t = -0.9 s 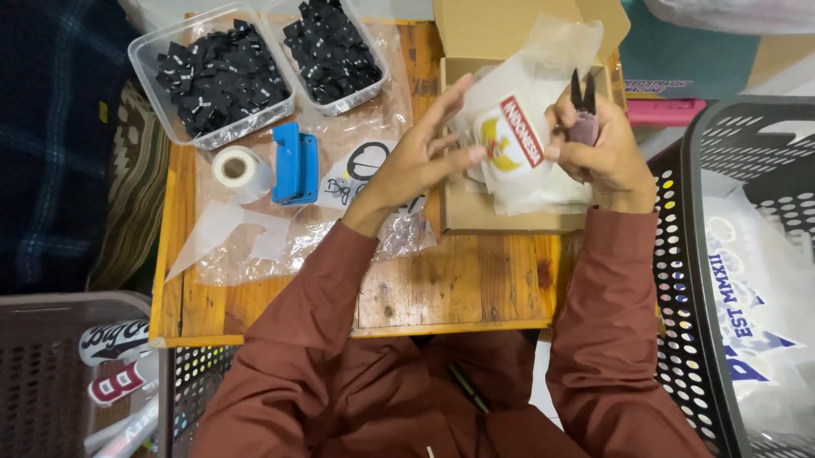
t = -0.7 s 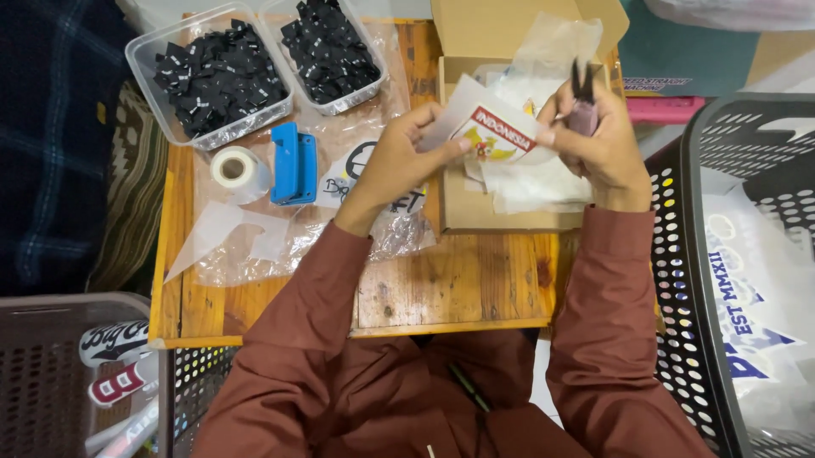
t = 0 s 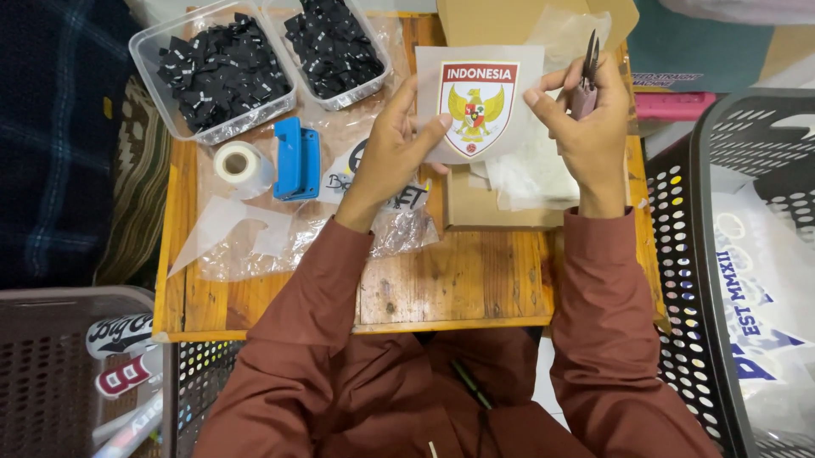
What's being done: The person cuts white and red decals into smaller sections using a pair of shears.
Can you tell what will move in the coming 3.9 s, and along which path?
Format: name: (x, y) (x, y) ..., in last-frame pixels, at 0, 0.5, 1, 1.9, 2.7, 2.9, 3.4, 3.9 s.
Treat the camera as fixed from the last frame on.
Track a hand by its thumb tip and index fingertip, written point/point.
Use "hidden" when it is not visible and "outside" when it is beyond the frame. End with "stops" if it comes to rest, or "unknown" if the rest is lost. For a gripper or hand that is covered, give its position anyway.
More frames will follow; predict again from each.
Indonesia crest decal sheet: (476, 107) (473, 106) (471, 105) (468, 112) (383, 72) (400, 75) (429, 81) (425, 77)
pink-handled snips with black blades: (586, 87) (587, 84) (584, 87) (582, 88) (468, 133) (469, 133) (509, 111) (500, 118)
left hand: (450, 120)/(441, 68) (448, 120)/(447, 83) (447, 121)/(441, 76) (460, 139)/(456, 108) (406, 91)/(372, 60) (422, 100)/(394, 71) (448, 109)/(432, 90) (451, 107)/(417, 71)
right hand: (530, 89)/(572, 88) (531, 85)/(571, 85) (530, 84)/(571, 85) (525, 87)/(568, 86) (480, 109)/(450, 132) (483, 108)/(454, 134) (495, 99)/(482, 108) (515, 93)/(483, 91)

